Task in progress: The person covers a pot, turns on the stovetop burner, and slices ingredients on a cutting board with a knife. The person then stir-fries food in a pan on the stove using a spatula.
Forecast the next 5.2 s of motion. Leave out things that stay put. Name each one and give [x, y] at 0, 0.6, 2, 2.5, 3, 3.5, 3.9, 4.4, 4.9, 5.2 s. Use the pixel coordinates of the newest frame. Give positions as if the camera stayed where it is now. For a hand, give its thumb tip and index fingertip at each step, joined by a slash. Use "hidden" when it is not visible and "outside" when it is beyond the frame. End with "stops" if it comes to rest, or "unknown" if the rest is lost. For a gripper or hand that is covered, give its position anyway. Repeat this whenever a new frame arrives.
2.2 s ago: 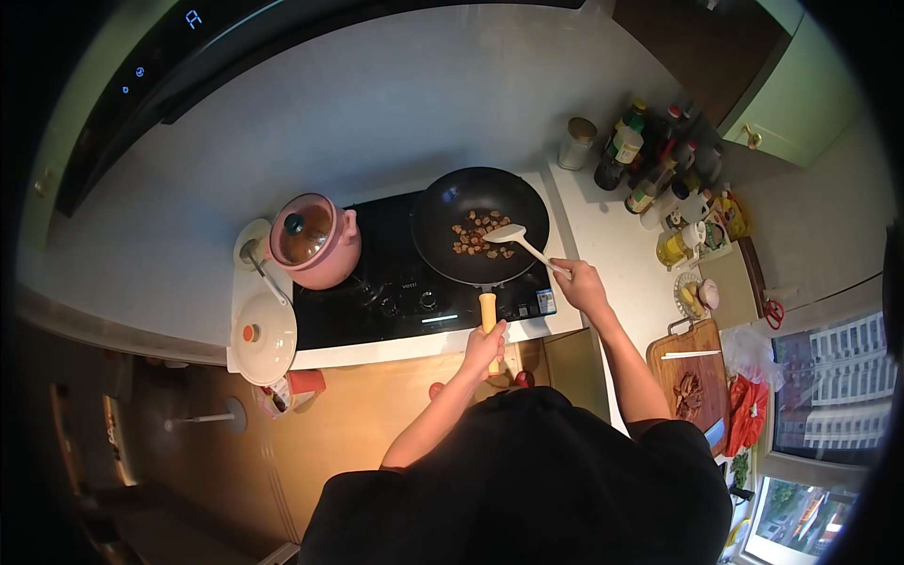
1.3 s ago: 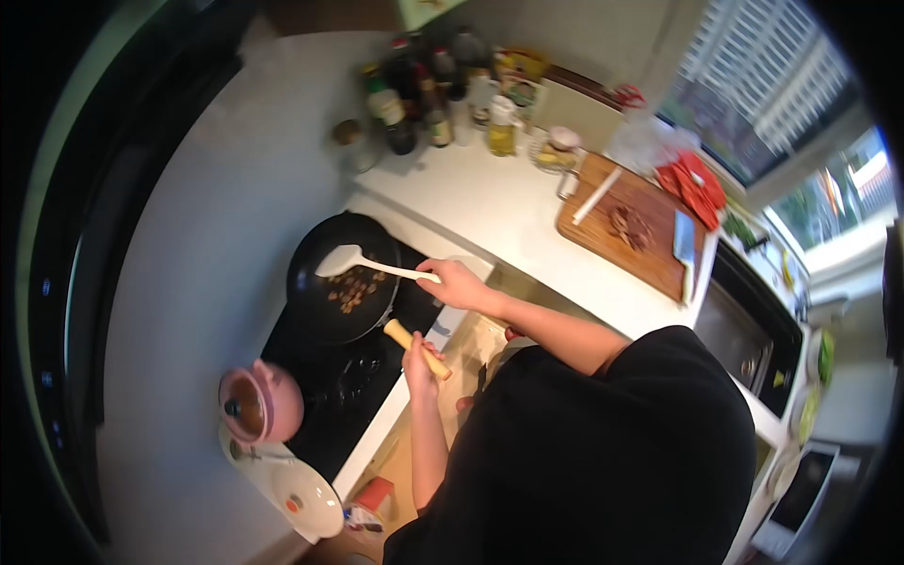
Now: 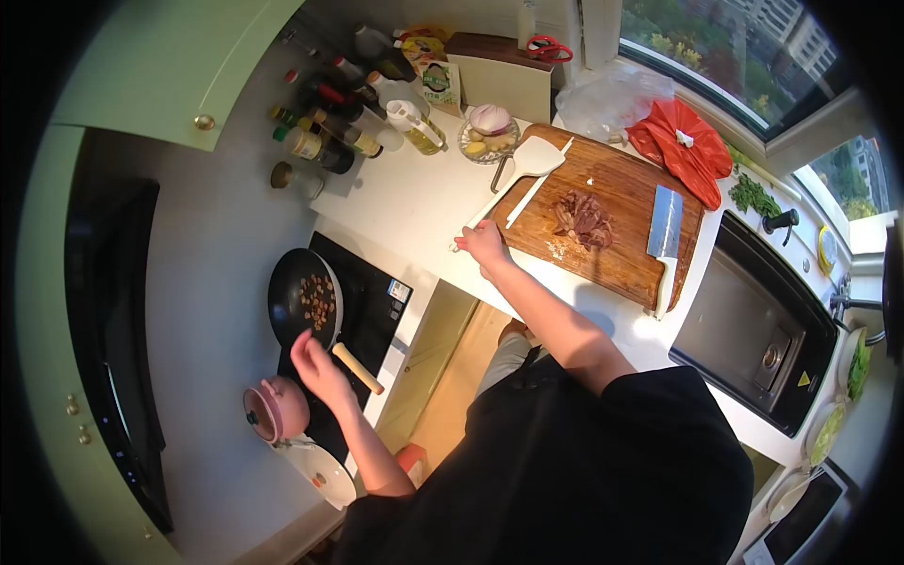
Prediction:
cleaver with white handle: [665, 232] [665, 232] [673, 238] [678, 254] [665, 242] [667, 246] [681, 241] [689, 269] [666, 262] [661, 268]
chunk of ginger: [476, 147] [475, 147] [655, 207] [685, 229] [648, 215] [652, 217] [640, 234] [653, 258] stops
left hand: [315, 341]/[313, 334] [480, 153]/[466, 143] [653, 207]/[653, 199] [684, 225]/[686, 220] [650, 204]/[656, 204] [652, 205]/[657, 206] [642, 241]/[644, 229] [659, 262]/[654, 255] [651, 256]/[649, 250] [646, 256]/[645, 252]
right hand: [464, 226]/[471, 228] [572, 264]/[567, 258] [661, 281]/[655, 285] [662, 292]/[653, 301] [651, 280]/[645, 287] [653, 282]/[647, 290] [661, 285]/[671, 288] [687, 301]/[666, 317] [669, 305]/[658, 325] [663, 307]/[654, 329]

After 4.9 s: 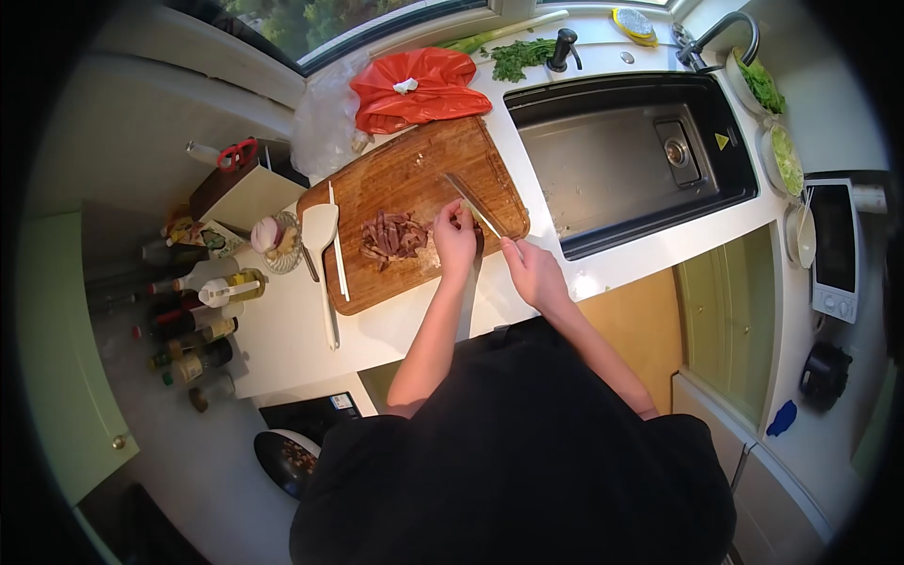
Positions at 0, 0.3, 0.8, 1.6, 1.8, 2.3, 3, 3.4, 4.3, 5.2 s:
cleaver with white handle: [475, 206] [476, 215] [479, 216] [497, 207] [495, 211] [512, 196] [501, 197] [522, 185] [499, 200] [497, 191]
chunk of ginger: [466, 210] [464, 213] [461, 217] [476, 205] [479, 204] [492, 201] [489, 196] [499, 191] [488, 198] [488, 191]
left hand: [466, 208]/[462, 203] [462, 212]/[459, 209] [460, 211]/[458, 208] [473, 211]/[464, 202] [478, 206]/[471, 197] [492, 211]/[493, 195] [487, 204]/[490, 197] [483, 176]/[483, 173] [487, 208]/[490, 199] [486, 203]/[489, 197]
right hand: [506, 242]/[518, 262] [501, 250]/[518, 269] [506, 252]/[520, 272] [526, 239]/[534, 263] [524, 242]/[531, 267] [536, 232]/[539, 261] [527, 228]/[532, 258] [543, 224]/[552, 244] [526, 234]/[530, 263] [522, 223]/[521, 251]

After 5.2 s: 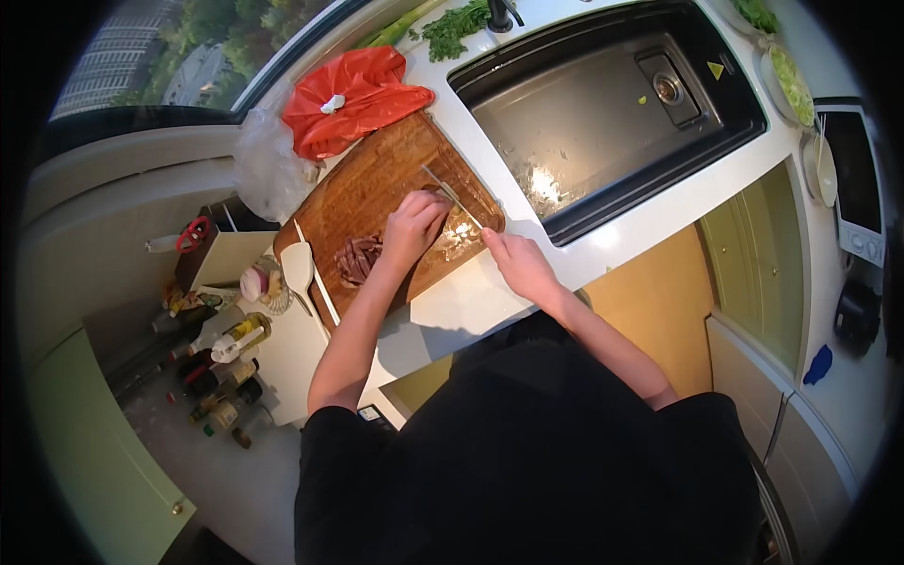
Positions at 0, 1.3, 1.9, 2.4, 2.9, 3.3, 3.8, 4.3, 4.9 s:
cleaver with white handle: [453, 198] [445, 208] [460, 212] [460, 212] [449, 206] [451, 192] [434, 214] [413, 221] [439, 231]
chunk of ginger: [442, 202] [436, 208] [441, 206] [440, 204] [439, 209] [340, 269] [260, 326] [274, 304] [274, 304]
ginger slices: [449, 191] [444, 201] [449, 199] [449, 196] [450, 202] [440, 204] [429, 206] [417, 209] [433, 216]
left hand: [446, 212]/[446, 206] [441, 212]/[439, 210] [441, 210]/[439, 207] [441, 210]/[440, 207] [442, 214]/[440, 211] [429, 220]/[429, 207] [269, 325]/[262, 324] [286, 294]/[277, 290] [426, 229]/[414, 213]
right hand: [487, 230]/[497, 256] [484, 239]/[501, 263] [502, 246]/[520, 274] [503, 246]/[522, 276] [483, 240]/[497, 263] [485, 233]/[498, 258] [469, 243]/[495, 261] [450, 251]/[484, 240] [461, 260]/[494, 244]

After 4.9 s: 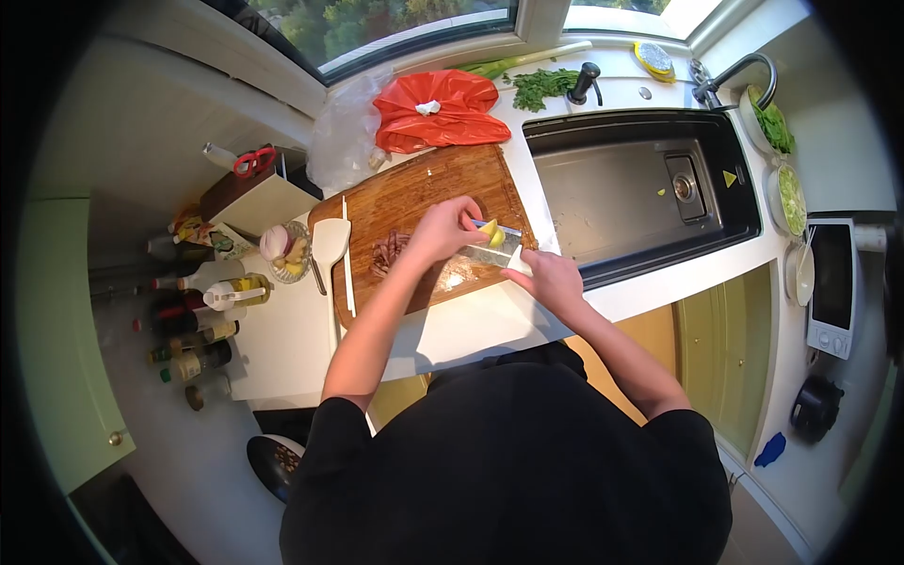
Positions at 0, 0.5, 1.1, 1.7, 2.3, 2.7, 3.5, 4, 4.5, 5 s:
cleaver with white handle: [493, 246] [497, 251] [550, 226] [528, 241] [531, 204] [492, 221] [487, 242] [476, 235] [475, 245] [483, 230]
ginger slices: [492, 232] [492, 241] [473, 232] [473, 234] [474, 236] [475, 236] [472, 240] stops
left hand: [483, 240]/[476, 224] [482, 253]/[474, 238] [470, 233]/[463, 224] [522, 241]/[517, 227] [466, 228]/[463, 226] [478, 250]/[475, 242] [475, 249]/[472, 243] stops
right hand: [506, 275]/[534, 270] [505, 278]/[533, 272] [568, 266]/[590, 272] [531, 271]/[554, 269] [559, 233]/[571, 246] [530, 230]/[552, 245] [523, 252]/[547, 270] [512, 245]/[533, 261] [516, 257]/[534, 266] [521, 246]/[532, 263]

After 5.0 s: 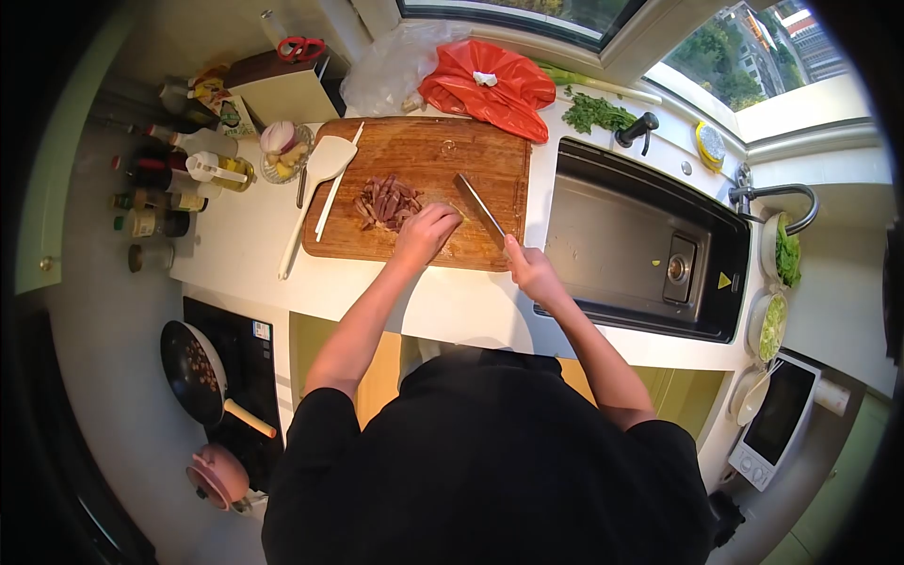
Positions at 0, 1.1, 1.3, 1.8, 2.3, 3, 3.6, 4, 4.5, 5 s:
white spatula: [309, 195] [309, 195] [309, 195] [309, 195] [309, 195] [309, 195] [309, 195] [315, 196] [186, 365] [172, 371]
cleaver with white handle: [482, 210] [482, 211] [477, 209] [485, 241] [486, 244] [517, 162] [430, 167] stops
ginger slices: [460, 216] [460, 217] [464, 212] [478, 215] [478, 209] [471, 212] [465, 215] [465, 215] [465, 215] hidden
left hand: [458, 224]/[458, 219] [453, 227]/[455, 221] [444, 216]/[445, 211] [462, 216]/[463, 209] [470, 230]/[471, 224] [467, 223]/[464, 198] [236, 433]/[233, 427] [273, 478]/[274, 473] [252, 430]/[265, 416] [236, 416]/[250, 412]
right hand: [509, 245]/[510, 266] [510, 242]/[511, 279] [503, 244]/[516, 269] [510, 268]/[539, 268] [516, 270]/[547, 266] [509, 183]/[533, 175] [319, 274]/[312, 252] [280, 247]/[294, 237] [221, 396]/[208, 383] [183, 365]/[178, 362]

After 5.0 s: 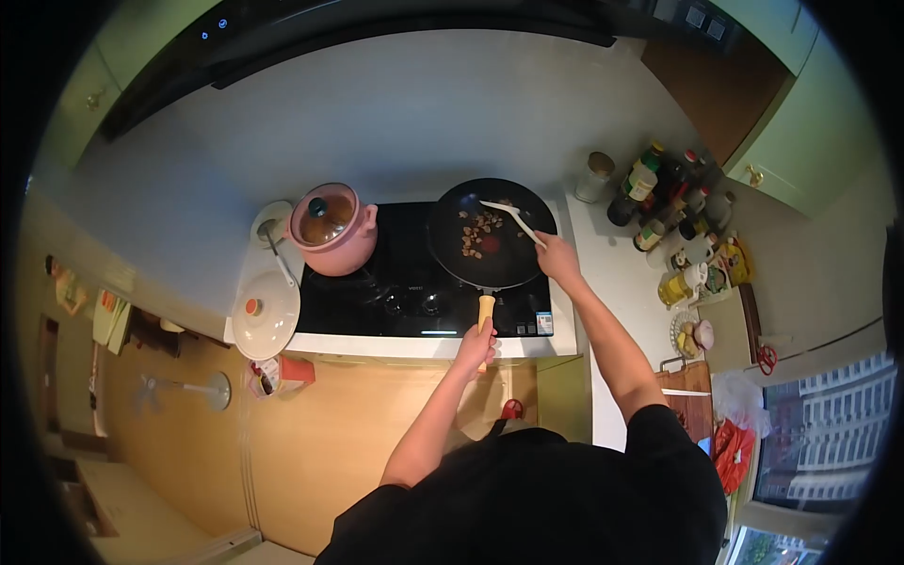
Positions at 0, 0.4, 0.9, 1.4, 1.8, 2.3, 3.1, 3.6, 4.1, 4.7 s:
white spatula: [518, 220] [546, 267] [498, 248] [562, 256] [556, 278] [500, 243] [524, 223] [534, 257] [560, 276] [494, 244]
left hand: [489, 317]/[492, 333] [494, 319]/[492, 333] [497, 322]/[491, 336] [505, 322]/[500, 331] [507, 330]/[499, 341] stops
right hand: [538, 247]/[536, 235] [582, 292]/[573, 280] [525, 269]/[519, 259] [600, 303]/[593, 284] [590, 304]/[583, 289] [524, 268]/[520, 256] [542, 244]/[541, 233] [559, 285]/[554, 271] [596, 303]/[590, 289] [519, 264]/[516, 254]

